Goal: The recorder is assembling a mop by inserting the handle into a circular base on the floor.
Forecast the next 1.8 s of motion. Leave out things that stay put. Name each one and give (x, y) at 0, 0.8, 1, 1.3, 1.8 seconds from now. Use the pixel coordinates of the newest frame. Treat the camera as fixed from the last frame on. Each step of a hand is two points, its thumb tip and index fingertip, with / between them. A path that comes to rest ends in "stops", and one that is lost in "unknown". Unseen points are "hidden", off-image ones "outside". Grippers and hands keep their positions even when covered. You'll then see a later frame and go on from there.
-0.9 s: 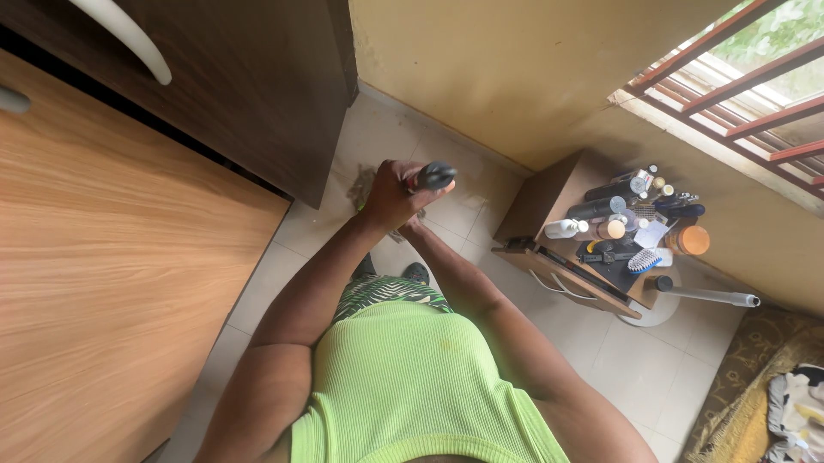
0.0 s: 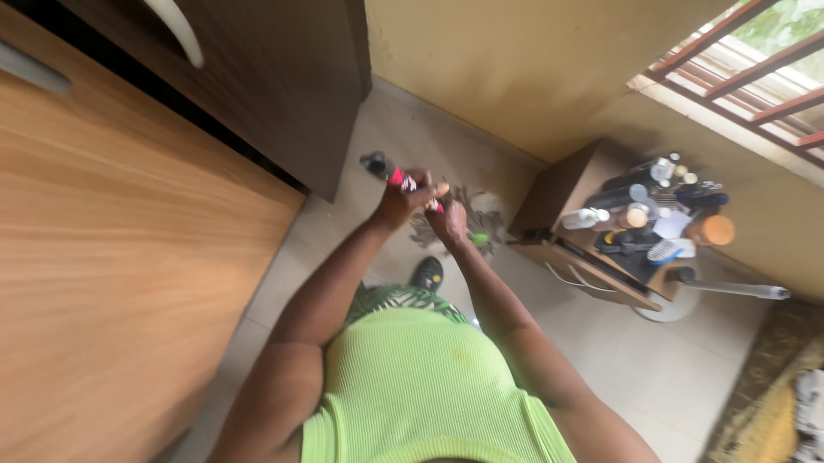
string mop with red patterned handle: (418, 192) (408, 224) (401, 215) (394, 204) (404, 224)
left hand: (443, 188)/(425, 198) (429, 235)/(419, 227) (426, 228)/(419, 219) (421, 214)/(402, 219) (416, 217)/(396, 227)
right hand: (426, 206)/(431, 200) (423, 220)/(408, 221) (394, 210)/(383, 207) (383, 202)/(387, 191) (409, 232)/(411, 223)

